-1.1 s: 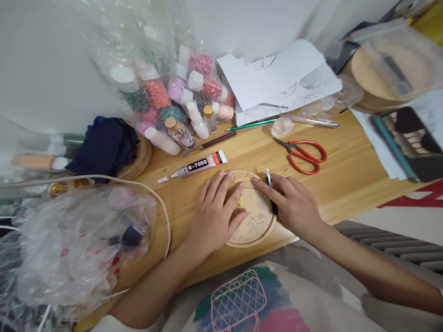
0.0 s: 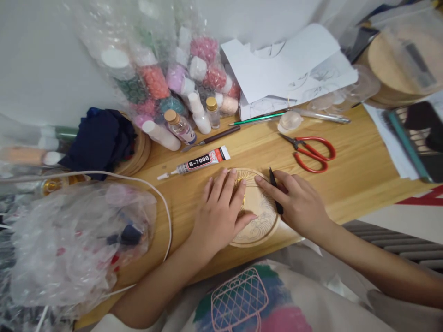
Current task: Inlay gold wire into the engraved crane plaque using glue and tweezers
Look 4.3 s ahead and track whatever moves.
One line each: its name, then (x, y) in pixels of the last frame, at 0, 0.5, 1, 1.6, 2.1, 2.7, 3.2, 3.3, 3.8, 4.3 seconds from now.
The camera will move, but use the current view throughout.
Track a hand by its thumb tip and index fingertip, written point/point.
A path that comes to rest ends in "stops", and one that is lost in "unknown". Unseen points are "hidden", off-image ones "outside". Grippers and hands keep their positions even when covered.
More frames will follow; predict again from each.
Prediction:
black tweezers: (276, 191) (278, 190) (274, 189) (272, 189) (272, 190) (277, 188) (276, 189) (276, 189) (275, 190) (288, 184)
right hand: (275, 190)/(257, 178) (278, 190)/(257, 174) (271, 189)/(252, 180) (271, 189)/(252, 180) (270, 189)/(251, 180) (277, 187)/(258, 176) (275, 188)/(255, 180) (274, 188)/(254, 180) (273, 188)/(254, 180) (284, 181)/(271, 178)

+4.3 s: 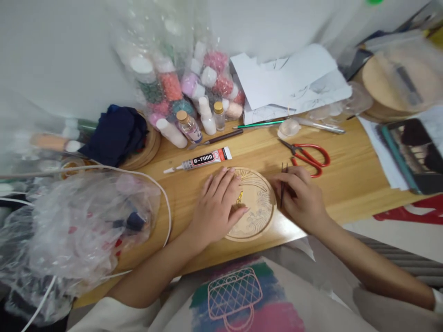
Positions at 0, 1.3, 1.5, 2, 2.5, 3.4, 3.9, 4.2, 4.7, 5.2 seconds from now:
black tweezers: (283, 185) (276, 193) (274, 192) (275, 190) (277, 191) (274, 189) (275, 189) (277, 191) (294, 190) (293, 190)
right hand: (280, 182)/(268, 179) (270, 187)/(251, 179) (271, 187)/(250, 179) (270, 187)/(250, 178) (272, 187)/(252, 177) (269, 188)/(252, 179) (270, 188)/(252, 179) (269, 188)/(252, 179) (278, 184)/(262, 175) (275, 184)/(262, 176)

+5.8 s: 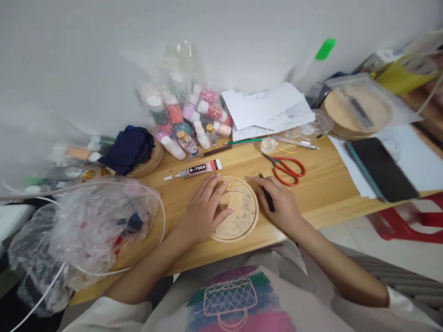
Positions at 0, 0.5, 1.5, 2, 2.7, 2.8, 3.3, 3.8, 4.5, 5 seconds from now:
black tweezers: (267, 192) (266, 183) stops
long thin gold wire: hidden hidden hidden (253, 210) (267, 216) (268, 216) (272, 228) (244, 201) (240, 188) (238, 186)
left hand: (228, 206)/(224, 183) (194, 176)/(194, 165) (203, 189)/(202, 176) (235, 219)/(237, 204) (228, 220)/(230, 227) (223, 215)/(225, 220) (231, 209)/(230, 215) (232, 203)/(232, 207) (229, 192)/(227, 193) (226, 192)/(227, 186)
right hand: (259, 189)/(249, 181) (268, 180)/(252, 176) (284, 149)/(275, 143) (272, 218)/(256, 211) (349, 222)/(355, 224) (346, 227)/(354, 234) (301, 226)/(299, 215) (256, 202)/(252, 203) (253, 194)/(250, 195) (252, 189)/(247, 190)

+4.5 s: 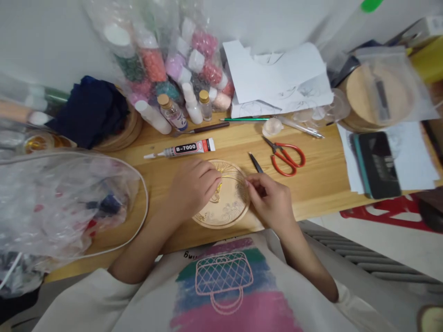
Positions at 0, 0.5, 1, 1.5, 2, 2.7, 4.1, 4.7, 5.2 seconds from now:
long thin gold wire: (234, 175) (232, 172) (230, 172) (232, 172) (232, 173) (232, 173) (253, 178) (281, 158) hidden
left hand: (222, 179)/(219, 180) (218, 178)/(220, 171) (221, 190)/(219, 173) (223, 196)/(223, 177) (223, 196)/(222, 177) (224, 194)/(221, 177) (248, 175)/(249, 177) (248, 145)/(248, 150) (244, 105)/(249, 110)
right hand: (247, 183)/(244, 183) (246, 177)/(242, 177) (245, 177)/(240, 176) (243, 177)/(239, 176) (245, 179)/(239, 176) (245, 179)/(241, 177) (256, 179)/(253, 181) (285, 149)/(283, 154) (284, 163)/(284, 160)

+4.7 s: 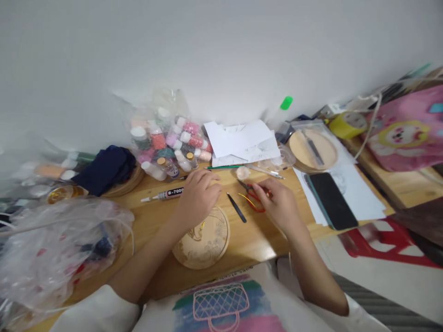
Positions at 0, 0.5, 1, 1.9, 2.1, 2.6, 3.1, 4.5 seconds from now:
red-handled scissors: (253, 196) (251, 192) (249, 199) (252, 194) (251, 192) (244, 185) (239, 182) (260, 196)
long thin gold wire: (245, 198) hidden hidden (289, 192) (288, 187) hidden hidden hidden
left hand: (220, 189)/(221, 193) (210, 168)/(214, 169) (225, 178)/(232, 181) (228, 177)/(231, 181) (228, 175)/(230, 179) (226, 164)/(229, 169) (221, 165)/(219, 171) (161, 215)/(167, 217)
right hand: (251, 190)/(251, 194) (254, 200)/(254, 199) (241, 201)/(247, 198) (246, 196)/(250, 194) (246, 195)/(248, 193) (241, 184)/(248, 192) (231, 180)/(242, 191) (184, 198)/(182, 192)

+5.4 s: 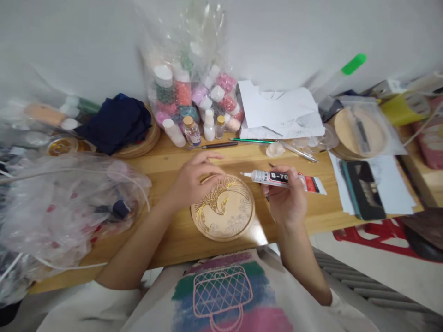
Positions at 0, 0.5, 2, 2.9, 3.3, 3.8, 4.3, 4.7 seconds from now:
B-7000 glue tube: (284, 180) (270, 196) (252, 194) (251, 191) (252, 191) (257, 191) (261, 193) (261, 194)
left hand: (224, 174)/(226, 179) (241, 160)/(237, 163) (241, 158)/(239, 160) stops
right hand: (287, 167)/(275, 174) (270, 187)/(266, 194) (252, 185)/(252, 193) (251, 185)/(250, 194) (251, 185)/(250, 194) (256, 185)/(254, 194) (260, 186)/(257, 194) (259, 187)/(257, 195)

